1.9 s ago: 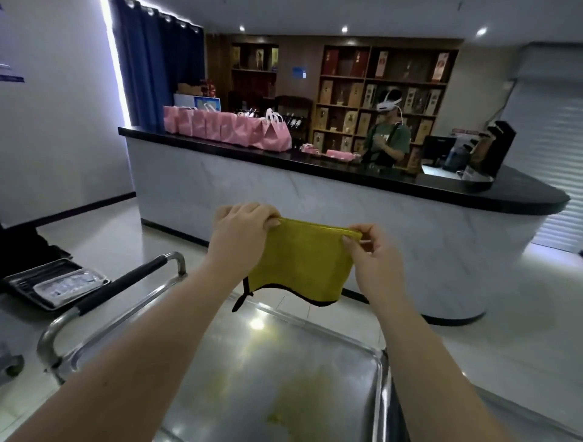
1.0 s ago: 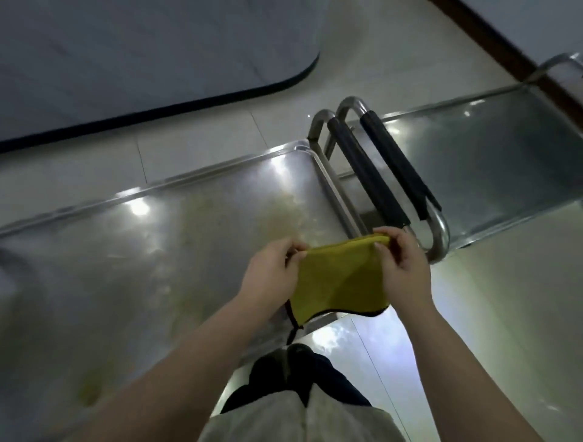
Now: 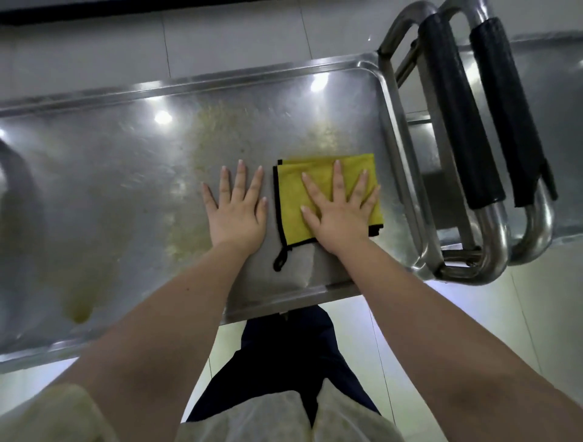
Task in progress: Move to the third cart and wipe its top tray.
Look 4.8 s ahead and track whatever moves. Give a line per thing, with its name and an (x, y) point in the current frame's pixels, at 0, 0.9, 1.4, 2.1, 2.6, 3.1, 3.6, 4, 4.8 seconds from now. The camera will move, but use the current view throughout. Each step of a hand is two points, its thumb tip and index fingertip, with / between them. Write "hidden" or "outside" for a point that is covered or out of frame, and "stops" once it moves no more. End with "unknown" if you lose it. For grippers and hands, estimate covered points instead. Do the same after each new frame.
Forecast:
yellow cloth with black trim: (328, 199) (314, 154) (338, 254) (338, 251) (314, 140) (322, 165) (315, 131) (334, 164) (340, 99)
left hand: (262, 196)/(255, 167) (263, 192)/(256, 164) (262, 193)/(255, 164) (256, 156)/(248, 126) (255, 149)/(248, 121) (257, 142)/(248, 115) (262, 143)/(255, 115) (265, 142)/(254, 113) (276, 149)/(257, 114)
right hand: (303, 203)/(311, 171) (288, 162)/(295, 131) (315, 270)/(319, 236) (302, 247)/(308, 214) (282, 135)/(284, 106) (289, 168)/(290, 140) (284, 122)/(288, 94) (301, 164)/(306, 135) (312, 96)/(320, 69)

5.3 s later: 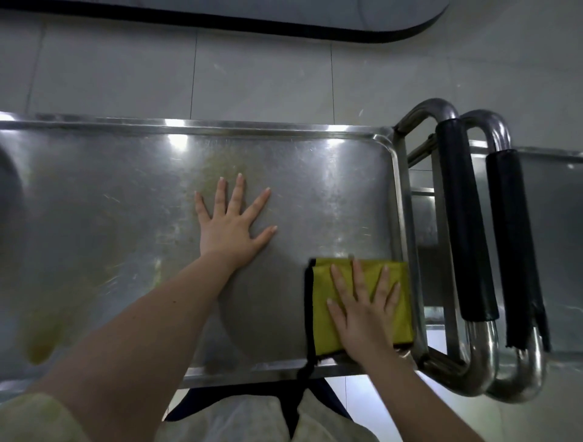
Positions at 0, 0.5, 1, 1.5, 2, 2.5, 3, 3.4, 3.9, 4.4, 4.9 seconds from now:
yellow cloth with black trim: (359, 306) (368, 202) (339, 330) (283, 325) (273, 305) (261, 188) (242, 316) (251, 158) (244, 333) (243, 321) (223, 154)
left hand: (275, 223)/(265, 185) (274, 223)/(264, 186) (273, 226)/(263, 190) (208, 207)/(208, 181) (195, 213)/(193, 183) (197, 205)/(192, 173) (195, 202)/(191, 172) (189, 196)/(188, 166) (192, 198)/(191, 168) (135, 191)/(138, 163) (139, 188)/(140, 159)
right hand: (330, 296)/(335, 266) (339, 196)/(352, 167) (305, 327)/(314, 293) (249, 322)/(260, 286) (239, 310)/(246, 276) (226, 185)/(242, 152) (207, 311)/(219, 272) (217, 146)/(235, 119) (210, 331)/(226, 292) (207, 318)/(223, 279) (188, 144)/(207, 116)

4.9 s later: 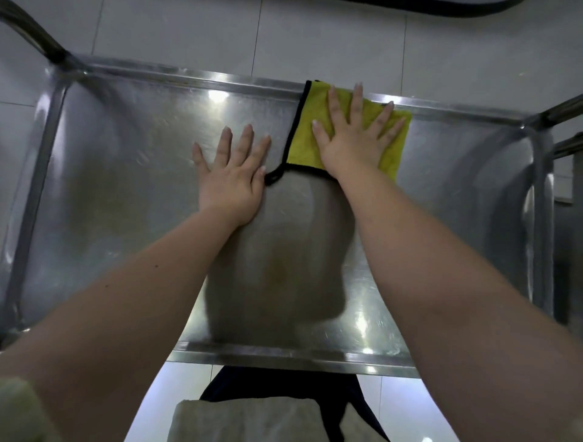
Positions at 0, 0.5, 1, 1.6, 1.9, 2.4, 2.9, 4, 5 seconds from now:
yellow cloth with black trim: (347, 134) (325, 326) (331, 135) (324, 327) (321, 265) (318, 147) (320, 149) (273, 157) (259, 169)
left hand: (259, 165)/(263, 133) (262, 166)/(264, 134) (261, 166)/(263, 134) (261, 166)/(264, 135) (260, 165)/(256, 128) (253, 163)/(248, 129) (223, 160)/(231, 130) (205, 165)/(206, 130) (185, 166)/(191, 133)
right hand: (314, 120)/(335, 89) (286, 329)/(294, 288) (296, 129)/(316, 98) (286, 330)/(296, 288) (286, 263)/(289, 227) (284, 136)/(300, 102) (283, 137)/(302, 106) (235, 150)/(257, 119) (220, 157)/(239, 121)

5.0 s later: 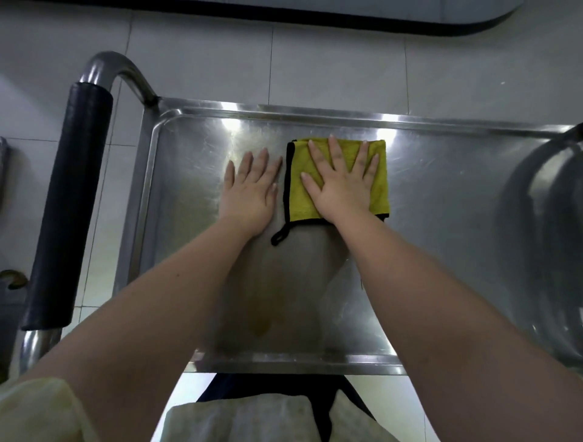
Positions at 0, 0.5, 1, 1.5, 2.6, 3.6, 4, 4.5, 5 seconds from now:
yellow cloth with black trim: (337, 180) (323, 254) (295, 191) (291, 170) (258, 169) (290, 184) (287, 179) (339, 192) (258, 248)
left hand: (272, 182)/(274, 153) (214, 182)/(213, 154) (212, 184)/(213, 157) (212, 181)/(212, 154) (201, 179)/(185, 149) (198, 182)/(191, 153) (199, 182)/(191, 152) (199, 183)/(192, 152) (199, 186)/(192, 156)
right hand: (304, 172)/(316, 140) (285, 257)/(292, 221) (260, 188)/(266, 156) (256, 146)/(305, 134) (219, 160)/(234, 128) (268, 178)/(286, 151) (253, 169)/(273, 141) (305, 187)/(317, 159) (212, 252)/(219, 220)

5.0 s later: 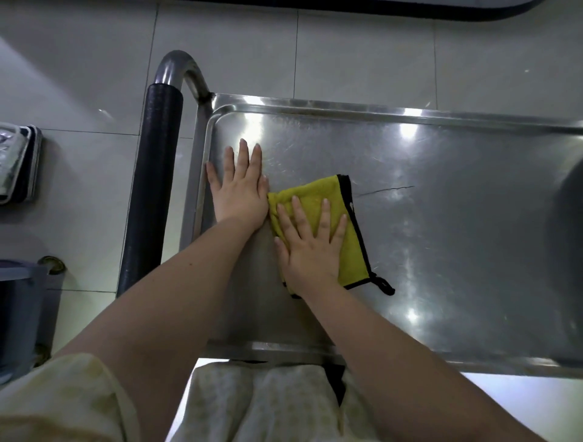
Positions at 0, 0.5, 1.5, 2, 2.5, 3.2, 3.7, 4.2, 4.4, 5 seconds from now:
yellow cloth with black trim: (320, 235) (324, 234) (318, 292) (435, 319) (309, 314) (248, 296) (297, 301) (296, 303) (296, 291) (299, 223)
left hand: (261, 175)/(253, 145) (247, 260)/(237, 230) (254, 269)/(251, 238) (259, 273)/(258, 241) (303, 286)/(302, 248) (281, 289)/(281, 255) (329, 301)/(330, 265) (329, 299)/(330, 263) (329, 290)/(331, 255) (329, 227)/(332, 193)
right hand: (276, 238)/(281, 208) (287, 243)/(290, 210) (281, 301)/(285, 267) (399, 300)/(422, 273) (321, 299)/(328, 265) (341, 292)/(346, 261) (342, 267)/(348, 236) (345, 254)/(360, 213) (345, 253)/(358, 212) (348, 242)/(367, 201)

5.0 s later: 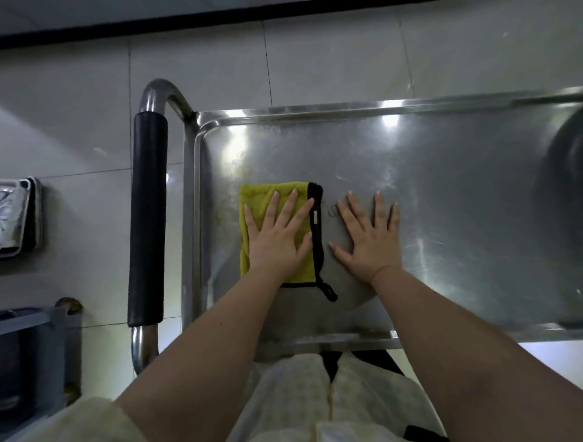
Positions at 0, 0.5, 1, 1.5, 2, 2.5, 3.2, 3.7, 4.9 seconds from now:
yellow cloth with black trim: (281, 233) (233, 219) (224, 183) (318, 143) (236, 146) (312, 152) (340, 168) (302, 200) (265, 267)
left hand: (309, 233)/(307, 200) (259, 209)/(252, 180) (249, 177)/(247, 145) (349, 140)/(350, 111) (261, 137)/(253, 111) (340, 147)/(336, 119) (365, 168)/(361, 138) (331, 195)/(320, 166) (298, 259)/(287, 228)
right hand: (330, 244)/(343, 202) (335, 212)/(344, 173) (333, 187)/(343, 147) (340, 192)/(357, 145) (336, 185)/(353, 142) (363, 188)/(367, 149) (395, 201)/(407, 165) (391, 202)/(405, 165) (391, 292)/(395, 249)

